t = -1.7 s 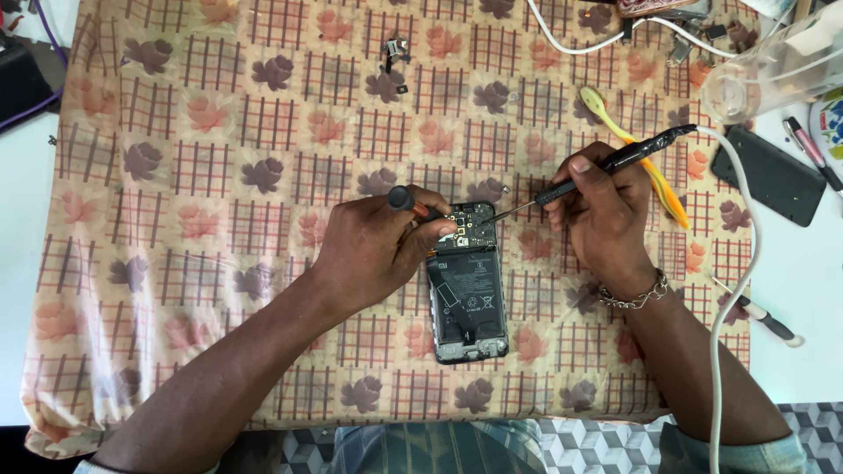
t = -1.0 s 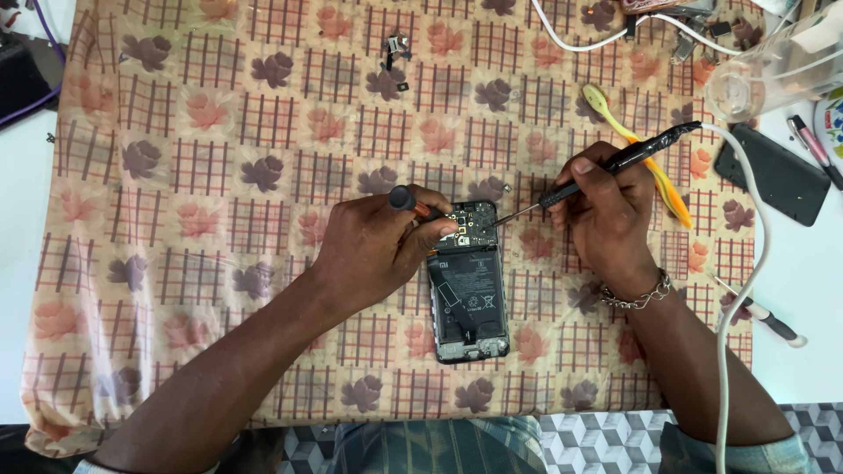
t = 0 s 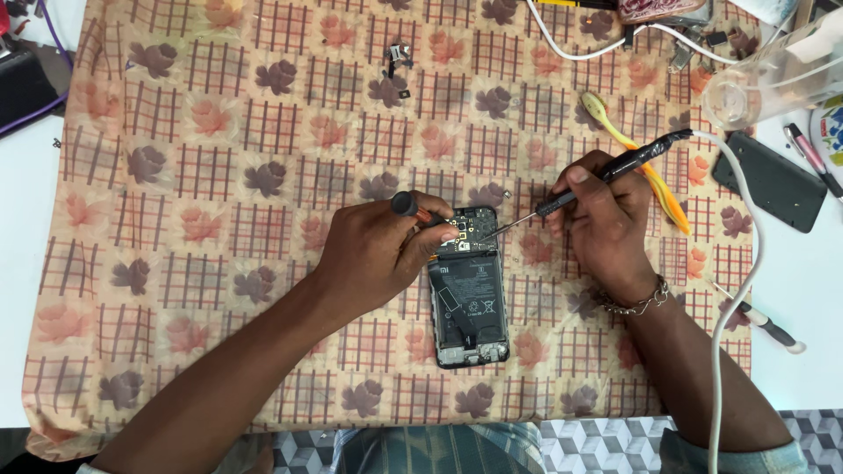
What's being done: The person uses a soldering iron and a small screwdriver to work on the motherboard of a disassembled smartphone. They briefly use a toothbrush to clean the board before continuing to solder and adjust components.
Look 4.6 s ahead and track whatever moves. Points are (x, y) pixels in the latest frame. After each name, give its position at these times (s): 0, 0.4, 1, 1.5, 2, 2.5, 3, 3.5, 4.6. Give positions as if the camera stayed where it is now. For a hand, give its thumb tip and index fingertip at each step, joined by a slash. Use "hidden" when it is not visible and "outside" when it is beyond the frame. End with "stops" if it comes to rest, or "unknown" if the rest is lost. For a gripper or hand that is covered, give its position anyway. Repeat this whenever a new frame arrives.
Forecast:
right hand: (578, 170)/(567, 191) (589, 161)/(570, 180) (591, 162)/(571, 185) (592, 160)/(570, 182) (584, 166)/(567, 183) (584, 165)/(569, 182) (577, 166)/(564, 186) (584, 166)/(573, 183) (576, 167)/(567, 187)

